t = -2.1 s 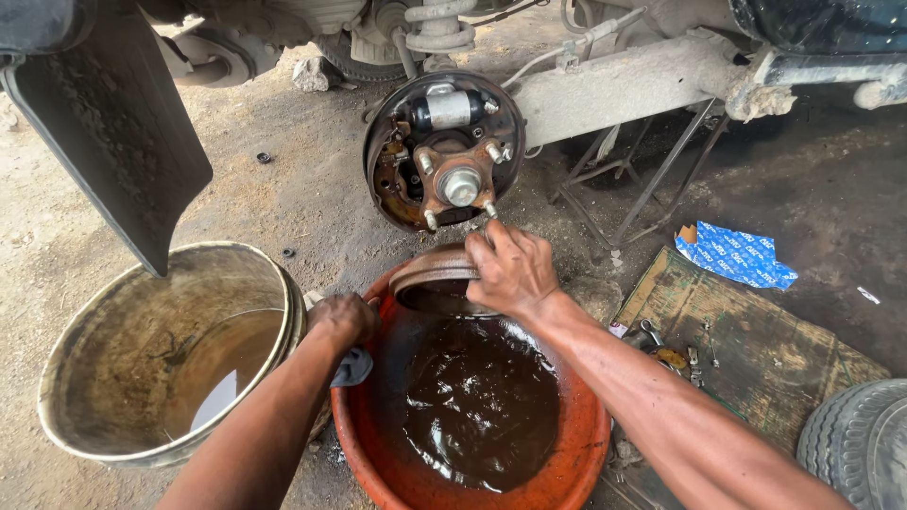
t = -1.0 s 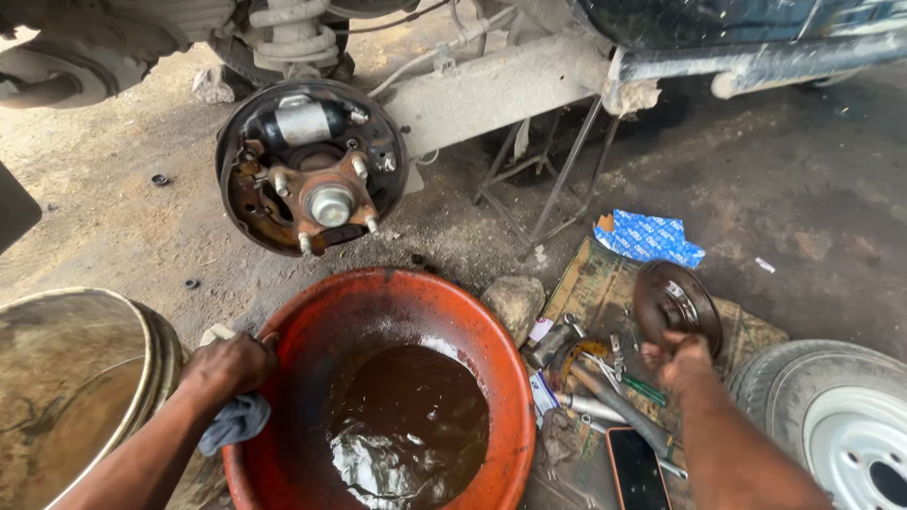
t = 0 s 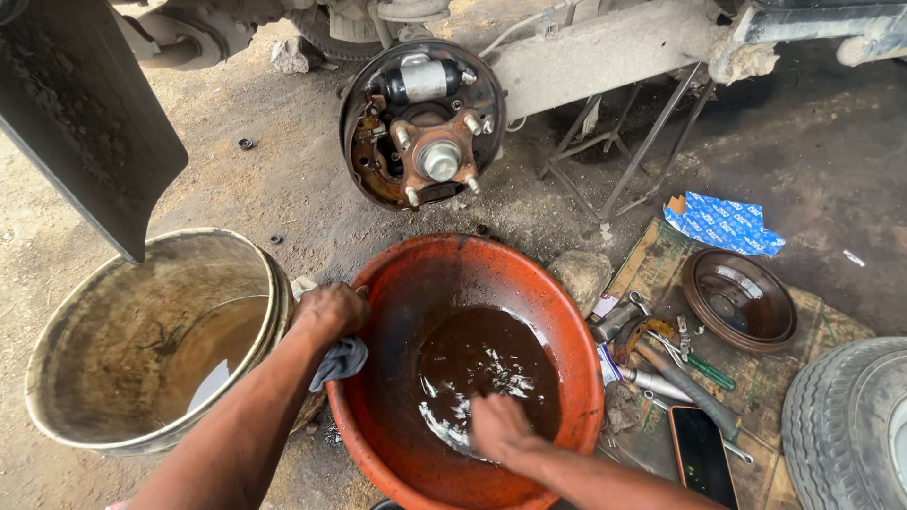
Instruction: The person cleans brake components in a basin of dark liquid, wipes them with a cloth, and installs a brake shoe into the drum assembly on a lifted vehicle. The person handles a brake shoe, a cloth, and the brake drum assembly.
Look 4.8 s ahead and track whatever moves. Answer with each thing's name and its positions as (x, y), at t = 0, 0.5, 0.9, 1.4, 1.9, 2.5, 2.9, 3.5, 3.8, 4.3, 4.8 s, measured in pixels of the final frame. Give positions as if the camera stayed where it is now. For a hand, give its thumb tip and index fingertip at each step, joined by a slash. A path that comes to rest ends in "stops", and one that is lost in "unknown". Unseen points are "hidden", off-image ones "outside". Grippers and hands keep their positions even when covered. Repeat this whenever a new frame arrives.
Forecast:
orange plastic basin: (465, 373) (461, 380) (463, 380) (460, 384) (466, 377) (466, 376) (461, 380) (463, 294) (437, 264) (402, 240) (409, 266)
blue-grey cloth: (340, 361) (334, 372) (336, 371) (336, 371) (340, 364) (336, 381) (328, 384) (346, 343) (351, 324) (362, 327) (372, 374)
small metal brake adjuster: hidden hidden hidden (482, 392) (502, 340) (513, 336) hidden hidden hidden (510, 273) (497, 388)
left hand: (342, 315)/(327, 310) (355, 317)/(342, 321) (348, 325)/(334, 313) (354, 315)/(338, 322) (370, 286)/(351, 315) (363, 325)/(342, 325) (358, 330)/(349, 341) (352, 300)/(339, 301) (332, 276)/(330, 287) (349, 268)/(344, 296) (360, 345)/(363, 333)
right hand: (483, 431)/(485, 419) (475, 436)/(474, 370) (492, 409)/(485, 351) (520, 396)/(498, 398) (514, 333)/(500, 327) (515, 352)/(504, 333) (585, 372)/(592, 368) (598, 213)/(577, 226) (570, 201)/(559, 197) (500, 275)/(503, 286) (524, 386)/(525, 379)

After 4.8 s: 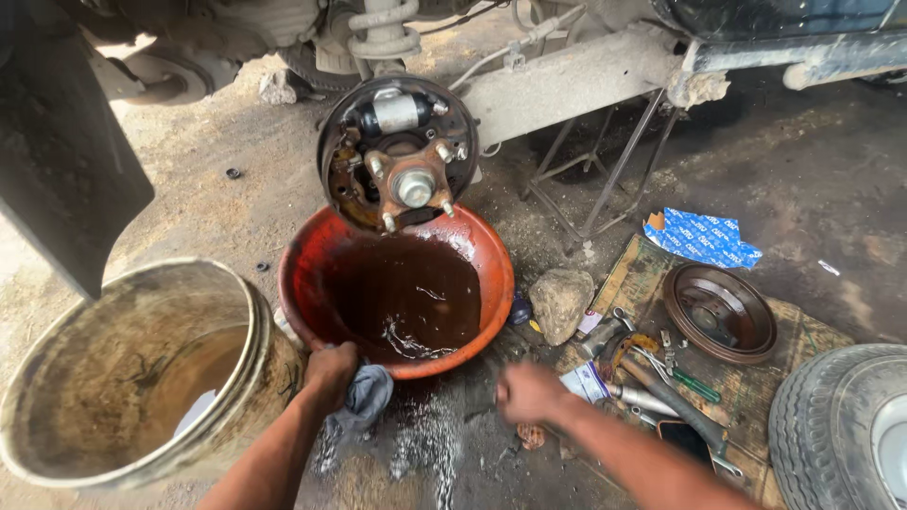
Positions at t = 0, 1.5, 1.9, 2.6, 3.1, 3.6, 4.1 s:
orange plastic basin: (397, 288) (417, 323) stops
blue-grey cloth: (361, 398) (629, 294) (661, 336) stops
small metal brake adjuster: (485, 408) hidden hidden (445, 332) (429, 316) (446, 302) (438, 308)
left hand: (346, 368)/(350, 356) (572, 247)/(581, 260) (400, 299)/(402, 308) (415, 310)/(410, 320) (419, 313)/(424, 318) (435, 305)/(442, 303) (422, 305)/(431, 302)
right hand: (511, 406)/(512, 398) (447, 361)/(443, 356) (456, 362)/(440, 346) (461, 347)/(452, 333) (436, 314)/(427, 307) (453, 296)/(459, 296) (448, 303)/(445, 301)

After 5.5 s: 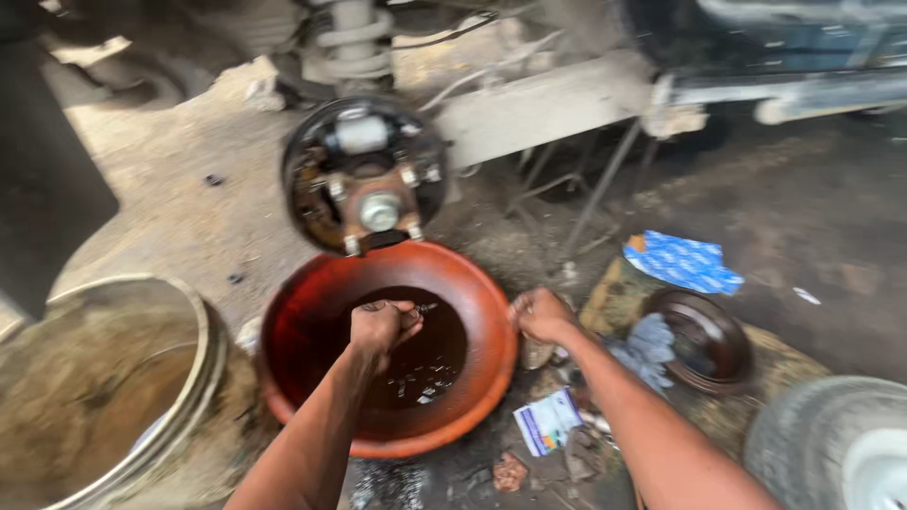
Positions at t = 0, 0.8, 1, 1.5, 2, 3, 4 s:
small metal brake adjuster: (421, 309) (552, 325) hidden hidden hidden hidden hidden
dirty brown rag: (584, 453) (612, 372) (596, 322) (621, 304) (585, 301) (642, 337) (584, 347)
left hand: (404, 309)/(417, 308) (541, 319)/(548, 317) (564, 311)/(576, 312) (578, 274)/(587, 292) (571, 271)/(594, 285) (628, 309)/(624, 326) (559, 309)/(564, 313)
right hand: (517, 316)/(511, 320) (638, 323)/(630, 336) (607, 306)/(605, 307) (631, 303)/(622, 287) (584, 299)/(589, 307) (668, 292)/(648, 285) (565, 349)/(565, 343)

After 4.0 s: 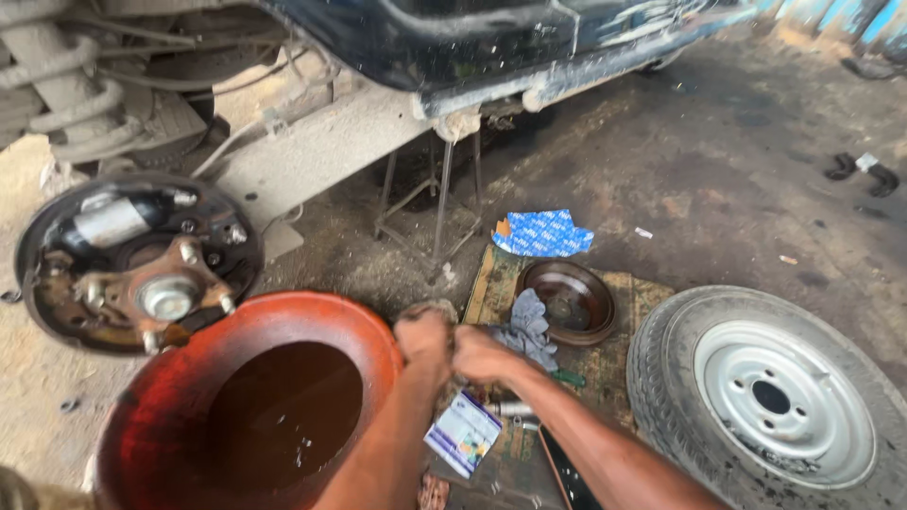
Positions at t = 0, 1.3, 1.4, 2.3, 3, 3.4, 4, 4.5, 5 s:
blue-grey cloth: (524, 330) (524, 330) (524, 330) (524, 330) (524, 330) (524, 330) (524, 330) (524, 330) (536, 347)
small metal brake adjuster: hidden hidden hidden hidden (474, 344) (457, 351) (463, 358) (470, 351) (478, 342)
dirty brown rag: (453, 344) (451, 342) (458, 345) (525, 333) hidden hidden hidden (604, 408) (604, 408)
left hand: (423, 315)/(430, 317) (431, 317)/(460, 317) (439, 327)/(469, 326) (424, 344)/(433, 341) (474, 345)/(472, 340) (459, 354)/(460, 349) (459, 361)/(463, 355) (463, 351)/(468, 348) (512, 351)/(498, 346)
right hand: (440, 352)/(441, 344) (452, 335)/(443, 323) (455, 327)/(450, 323) (540, 265)/(532, 276) (556, 362)/(555, 360) (548, 352)/(549, 358) (556, 350)/(556, 347) (542, 320)/(550, 309) (540, 285)/(547, 300)

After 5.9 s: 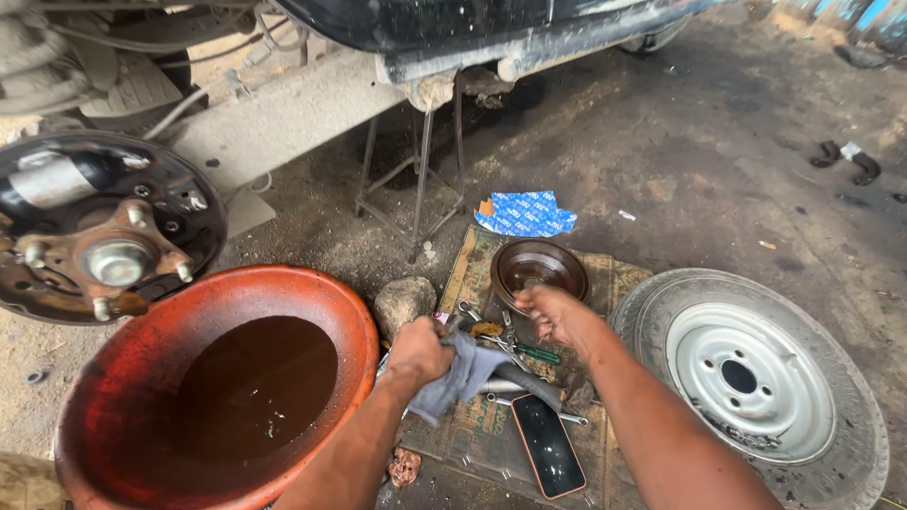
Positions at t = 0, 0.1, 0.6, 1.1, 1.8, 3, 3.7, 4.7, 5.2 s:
blue-grey cloth: (456, 377) (471, 376) (445, 389) (426, 401) stops
small metal brake adjuster: hidden hidden hidden hidden (477, 279) (386, 321) (351, 319) (357, 316) (374, 326)
left hand: (446, 352)/(443, 340) (464, 353)/(467, 342) (426, 379)/(425, 379) (418, 349)/(423, 356) (419, 318)/(432, 311) (384, 336)/(380, 312) (347, 328)/(361, 324) (356, 312)/(357, 314) (365, 319)/(367, 322)
right hand: (523, 294)/(521, 304) (510, 302)/(509, 314) (520, 335)/(536, 331) (512, 327)/(525, 322) (494, 288)/(484, 275) (402, 310)/(401, 319) (430, 306)/(436, 316) (393, 308)/(401, 319) (394, 314)/(396, 318)

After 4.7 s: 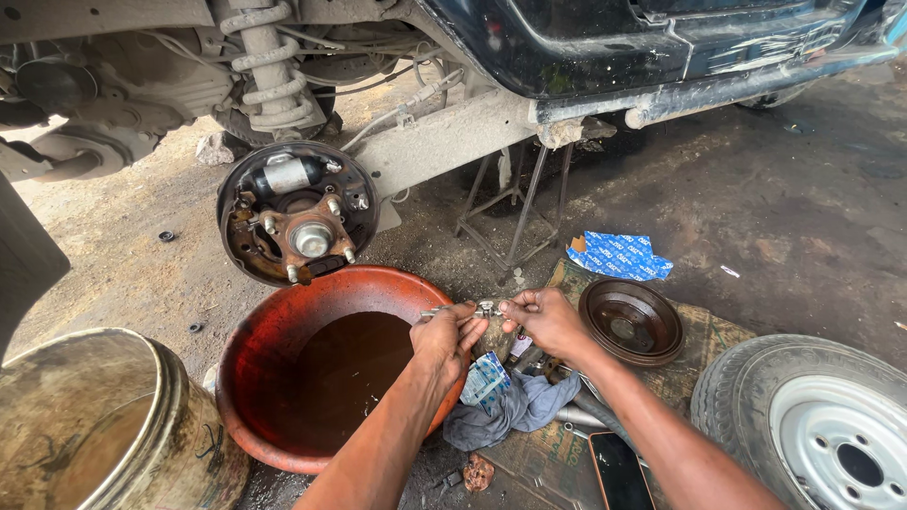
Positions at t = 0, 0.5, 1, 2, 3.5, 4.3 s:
small metal brake adjuster: (471, 310) (481, 323) (477, 313) (518, 312) (554, 257) (530, 299)
curved yellowish brake shoe: (563, 357) (563, 357) (563, 357) (563, 357) (621, 306) (558, 335)
left hand: (470, 306)/(469, 309) (474, 315)/(475, 318) (486, 305)/(489, 311) (526, 319)/(528, 303) (560, 273)/(561, 265) (539, 309)/(536, 290)
right hand: (503, 308)/(508, 320) (502, 314)/(502, 319) (506, 311)/(502, 317) (587, 359)/(572, 337) (623, 290)/(609, 295) (553, 292)/(545, 311)

